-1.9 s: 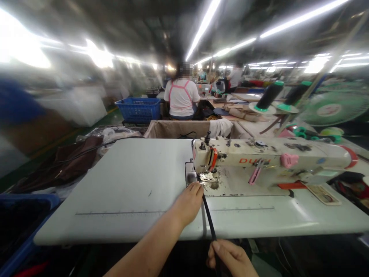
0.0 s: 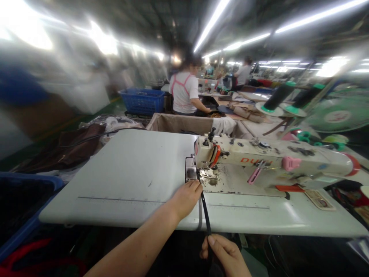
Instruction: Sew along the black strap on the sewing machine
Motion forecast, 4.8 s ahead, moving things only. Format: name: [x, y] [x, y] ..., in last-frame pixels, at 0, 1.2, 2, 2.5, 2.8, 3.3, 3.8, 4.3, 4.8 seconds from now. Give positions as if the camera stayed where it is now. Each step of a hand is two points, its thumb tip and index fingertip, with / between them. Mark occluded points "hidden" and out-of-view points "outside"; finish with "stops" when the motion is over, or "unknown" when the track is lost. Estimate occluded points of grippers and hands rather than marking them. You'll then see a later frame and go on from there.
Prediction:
right hand: [208, 234]/[203, 252] [204, 233]/[199, 240] [207, 234]/[201, 247] [208, 233]/[204, 254] [208, 236]/[204, 257] [202, 243]/[203, 253] [207, 233]/[202, 243] [209, 245]/[204, 269] [206, 247]/[203, 271]

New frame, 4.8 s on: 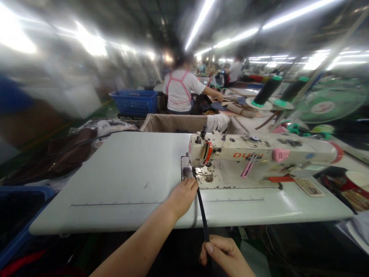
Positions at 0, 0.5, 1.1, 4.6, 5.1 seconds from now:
black strap: [202, 208] [202, 208] [159, 214] [190, 190] [190, 190]
left hand: [193, 189]/[198, 187] [194, 189]/[200, 183] [157, 185]/[157, 177] unknown
right hand: [204, 242]/[202, 267] [203, 232]/[196, 239] [182, 267]/[181, 274] [228, 197]/[224, 203] [226, 197]/[223, 199]

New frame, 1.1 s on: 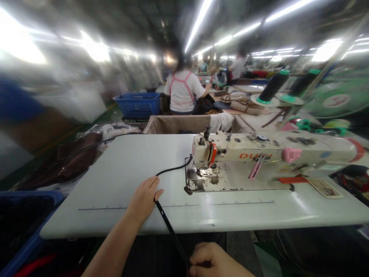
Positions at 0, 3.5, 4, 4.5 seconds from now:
black strap: [164, 218] [195, 192] stops
right hand: [189, 274]/outside [234, 199]/[231, 206] [233, 199]/[230, 201] [200, 212]/[193, 225]

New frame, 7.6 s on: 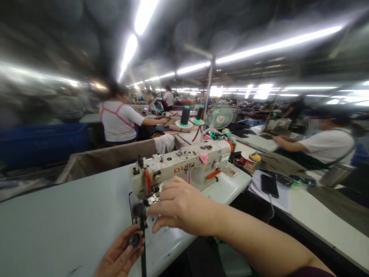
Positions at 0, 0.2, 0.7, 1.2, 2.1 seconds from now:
metal bobbin case: [135, 239] [136, 237] [150, 241] [149, 244] [145, 261]
silver bobbin with black thread: hidden [152, 237] [149, 255] [150, 248] [147, 260]
left hand: [131, 240]/[134, 226] [135, 240]/[137, 227] [146, 246]/[152, 229] [151, 252]/[154, 230] [146, 258]/[150, 248]
right hand: [148, 231]/[149, 214] [146, 248]/[147, 235] [150, 243]/[157, 260] [148, 237]/[153, 261] [151, 235]/[160, 248]

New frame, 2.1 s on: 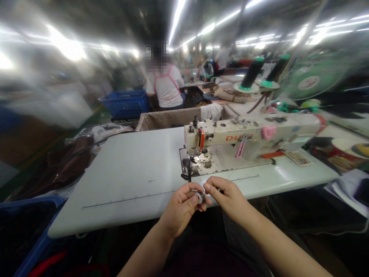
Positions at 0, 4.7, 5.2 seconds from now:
right hand: [203, 183]/[209, 195] [240, 120]/[244, 117] [241, 121]/[244, 118]

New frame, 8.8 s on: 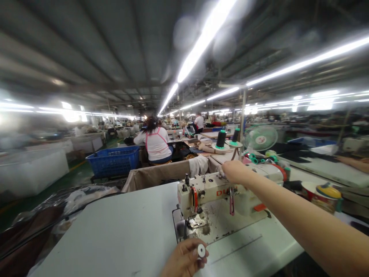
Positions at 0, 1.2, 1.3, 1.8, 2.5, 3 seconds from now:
metal bobbin case: [201, 252] hidden hidden hidden hidden outside
silver bobbin with black thread: [201, 251] hidden hidden hidden hidden outside
pink thread snips: [231, 202] [231, 202] [231, 202] [241, 222] [228, 182] [225, 228]
left hand: [199, 249]/[203, 245] outside outside outside outside outside/[209, 275]
right hand: [222, 172]/[224, 170] [242, 190]/[240, 193] [237, 195]/[239, 203] [238, 209]/[239, 223] [230, 183]/[231, 186] [209, 230]/[215, 233]

